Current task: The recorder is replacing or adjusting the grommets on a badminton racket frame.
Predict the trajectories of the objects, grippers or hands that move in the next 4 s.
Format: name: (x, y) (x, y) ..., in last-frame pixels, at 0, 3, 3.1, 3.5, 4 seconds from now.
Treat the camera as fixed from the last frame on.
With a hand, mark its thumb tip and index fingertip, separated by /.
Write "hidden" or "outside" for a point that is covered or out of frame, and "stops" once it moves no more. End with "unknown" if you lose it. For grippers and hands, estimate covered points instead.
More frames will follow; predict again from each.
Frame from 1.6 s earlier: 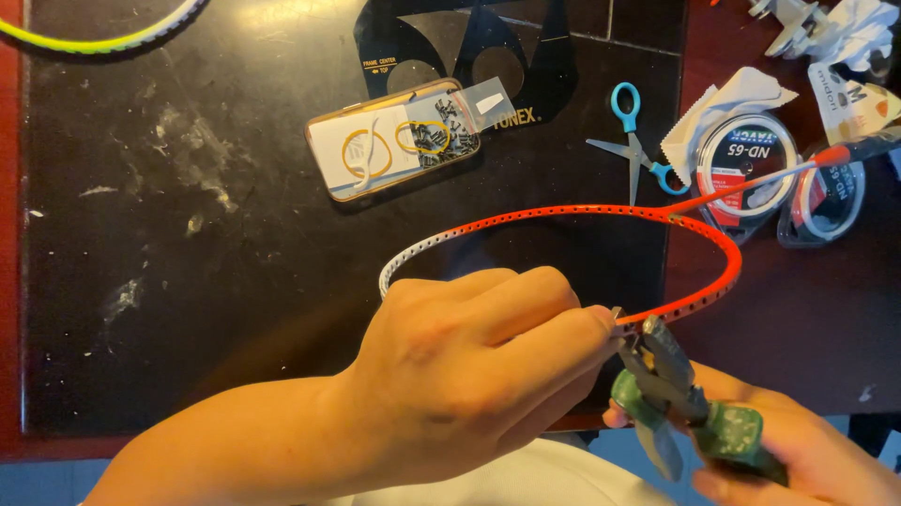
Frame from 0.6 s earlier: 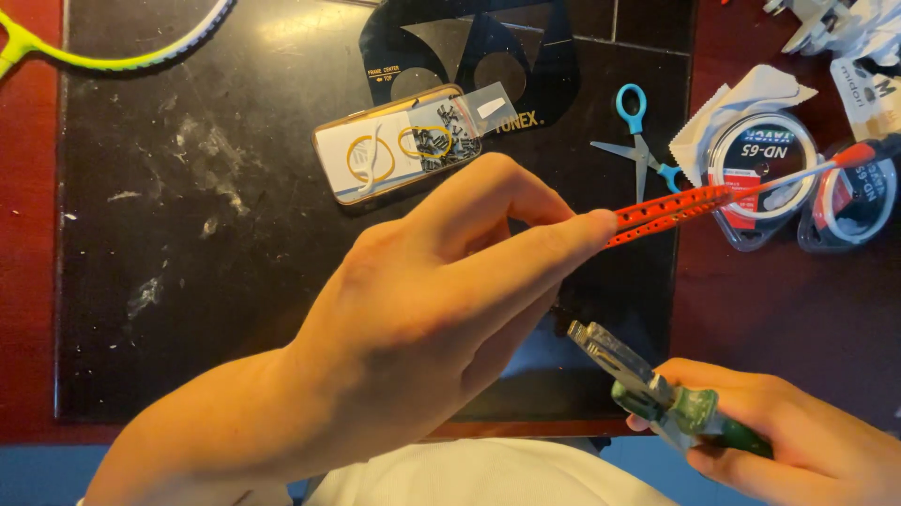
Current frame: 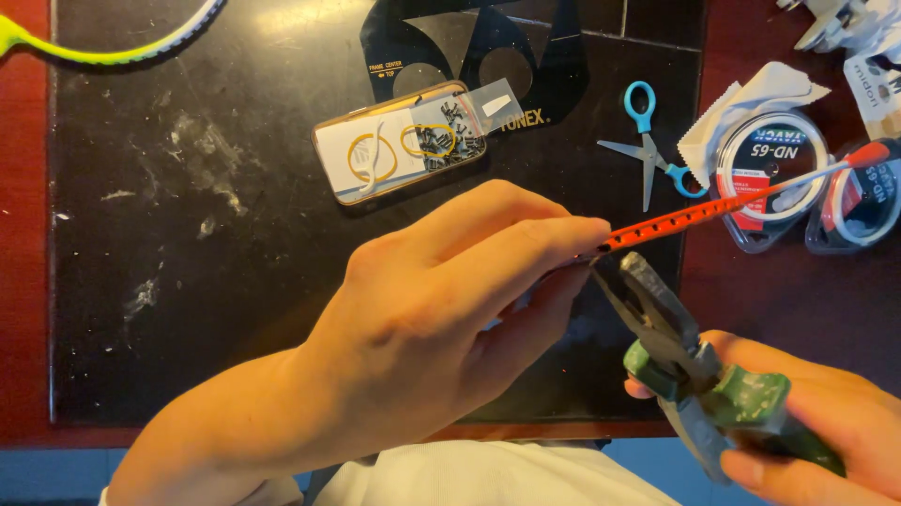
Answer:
red and white badminton racket: (718, 208) (668, 212) (671, 214) (672, 211) (654, 229)
green-handled pliers: (700, 379) hidden (749, 378) (757, 395) (676, 381)
left hand: (575, 281)/(596, 233) (571, 307)/(603, 242) (575, 309)/(605, 250) (576, 320)/(605, 270) (501, 198)/(528, 154)

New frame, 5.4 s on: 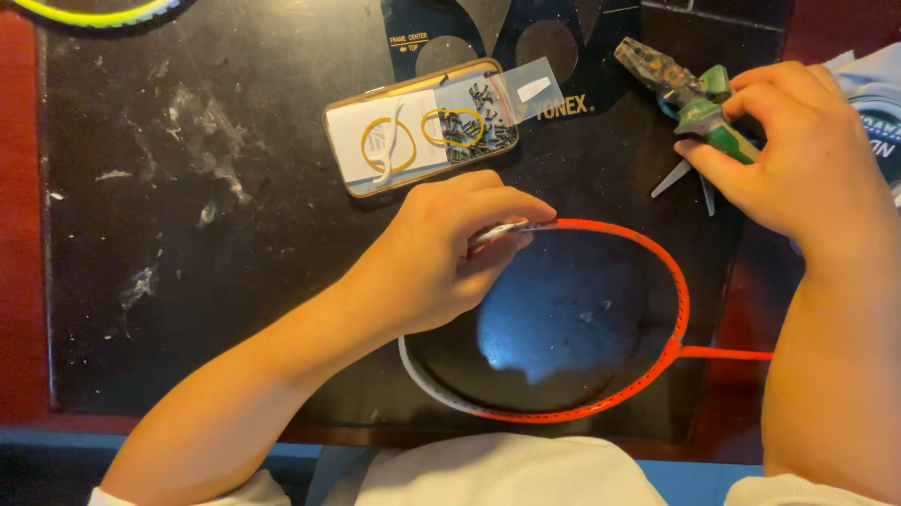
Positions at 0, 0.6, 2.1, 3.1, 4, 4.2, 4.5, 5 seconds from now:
red and white badminton racket: (677, 350) (661, 366) (660, 375) (619, 342) (649, 367) (641, 376) stops
green-handled pliers: (697, 105) (673, 114) stops
left hand: (514, 242)/(545, 220) (531, 308)/(541, 260) (514, 260)/(507, 252) (490, 255)/(476, 249) (484, 237)/(471, 252) (479, 240)/(476, 255) (475, 235)/(472, 247) (467, 232)/(470, 241)
right hand: (692, 150)/(733, 124) (585, 287)/(566, 272) (558, 227)/(550, 229) (535, 245)/(519, 212) (535, 216)/(512, 223) (530, 217)/(518, 228) (525, 220)/(515, 235) (534, 241)/(498, 230)

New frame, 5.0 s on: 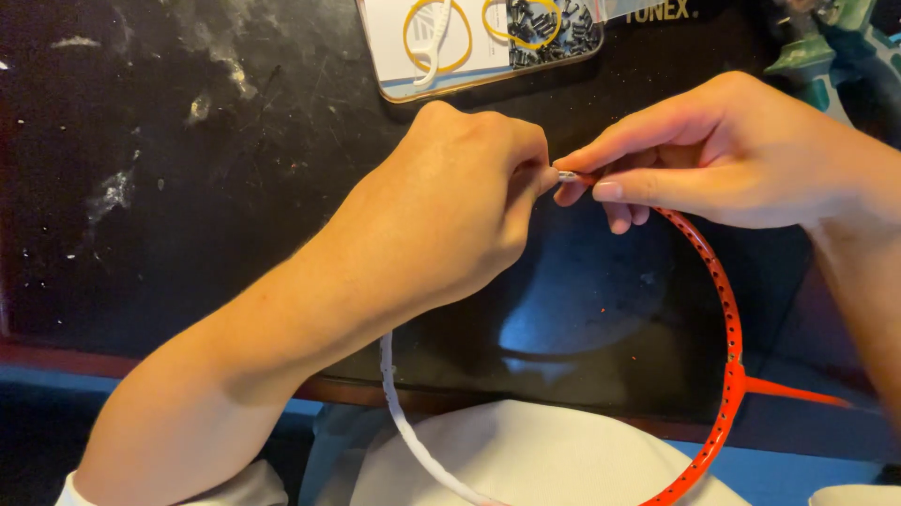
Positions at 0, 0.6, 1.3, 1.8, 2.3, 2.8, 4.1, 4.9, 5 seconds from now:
red and white badminton racket: (736, 381) (745, 364) (743, 360) (735, 367) (740, 389) (739, 379) (742, 386) (729, 394) (730, 393)
white dental floss pick: (438, 38) (438, 38) (438, 38) (438, 38) (551, 37) (767, 35) (762, 181) (744, 150) (748, 149)
left hand: (541, 175)/(540, 187) (540, 168)/(539, 174) (549, 171)/(541, 176) (546, 188)/(573, 142) (580, 208)/(601, 169) (611, 222)/(526, 237) (641, 246)/(534, 262) (641, 253)/(583, 227) (640, 256)/(589, 224)
right hand: (614, 195)/(567, 175) (590, 188)/(563, 167) (595, 184)/(574, 161) (738, 40)/(748, 18) (451, 65)/(459, 47) (717, 112)/(708, 40) (692, 227)/(683, 204) (722, 218)/(688, 206) (720, 214)/(696, 201)

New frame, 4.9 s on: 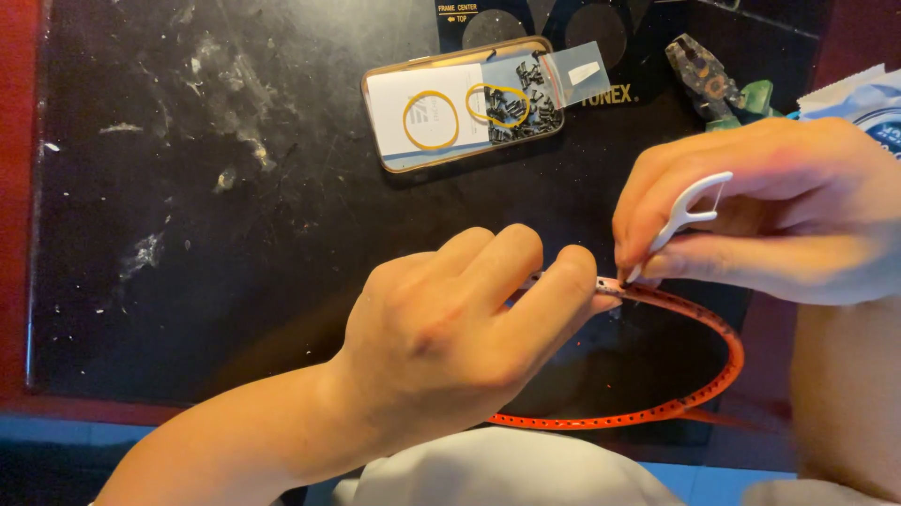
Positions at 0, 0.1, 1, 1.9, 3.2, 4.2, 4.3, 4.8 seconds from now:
red and white badminton racket: (679, 408) (679, 407) (690, 417) (684, 411) (747, 348) (693, 410) (691, 406) (724, 444)
white dental floss pick: (676, 222) (678, 222) (683, 234) (654, 195) (827, 330) (893, 428) outside (819, 307)
left hand: (607, 300)/(563, 280) (607, 302)/(568, 278) (597, 309)/(571, 272) (562, 296)/(605, 265) (604, 332)/(627, 293) (614, 403)/(636, 386) (606, 406)/(635, 382) (588, 380)/(655, 357)
right hand: (667, 269)/(642, 260) (666, 266)/(647, 256) (663, 271)/(649, 277) (640, 217)/(631, 219) (778, 333)/(847, 314) (722, 358)/(814, 364) (714, 360)/(797, 369) (697, 302)/(744, 274)

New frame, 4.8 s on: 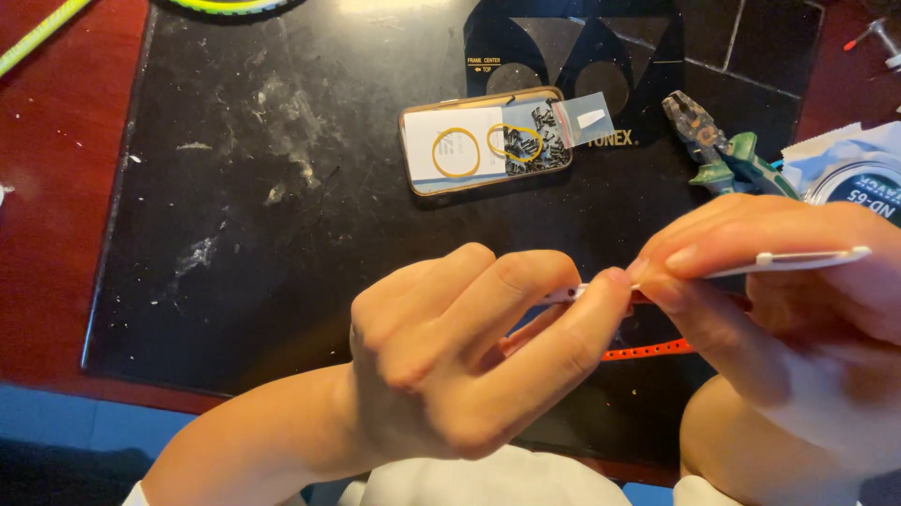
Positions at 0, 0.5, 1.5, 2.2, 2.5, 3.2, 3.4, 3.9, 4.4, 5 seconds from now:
red and white badminton racket: (676, 347) (696, 344) (690, 341) (675, 339) (685, 335) (665, 337) (664, 337) (663, 336) (677, 346) (669, 363)
white dental floss pick: (753, 267) (742, 234) (746, 273) (747, 311) (749, 285) (733, 314) (732, 317) (726, 313) (710, 196) (569, 204)
left hand: (579, 317)/(623, 282) (570, 289)/(620, 270) (574, 306)/(595, 269) (570, 308)/(601, 253) (564, 302)/(596, 252) (544, 297)/(593, 229) (547, 297)/(592, 229) (545, 294)/(588, 232) (571, 259)/(553, 231) (551, 279)/(538, 251)
right hand: (671, 282)/(700, 249) (669, 260)/(703, 225) (658, 277)/(688, 252) (651, 294)/(671, 272) (656, 283)/(681, 260) (651, 299)/(667, 266) (636, 290)/(663, 265) (632, 279)/(663, 261) (670, 197)/(633, 197) (623, 226)/(607, 211)

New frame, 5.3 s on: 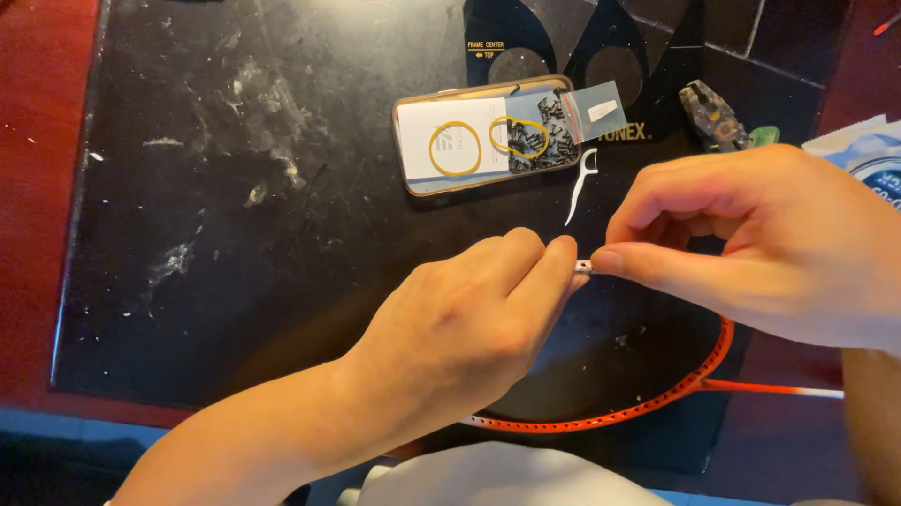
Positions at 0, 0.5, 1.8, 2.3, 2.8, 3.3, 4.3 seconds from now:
red and white badminton racket: (697, 382) (695, 384) (677, 375) (684, 391) (848, 390) (799, 298) (767, 266)
left hand: (571, 296)/(563, 254) (573, 300)/(570, 258) (555, 259)/(525, 259) (623, 392)/(645, 355) outside (672, 466)/(664, 444) (626, 447)/(638, 413)
right hand: (632, 271)/(621, 257) (625, 274)/(612, 271) (585, 246)/(591, 220) (686, 348)/(728, 322) outside/(768, 500) (662, 470)/(711, 439) (649, 438)/(686, 423)

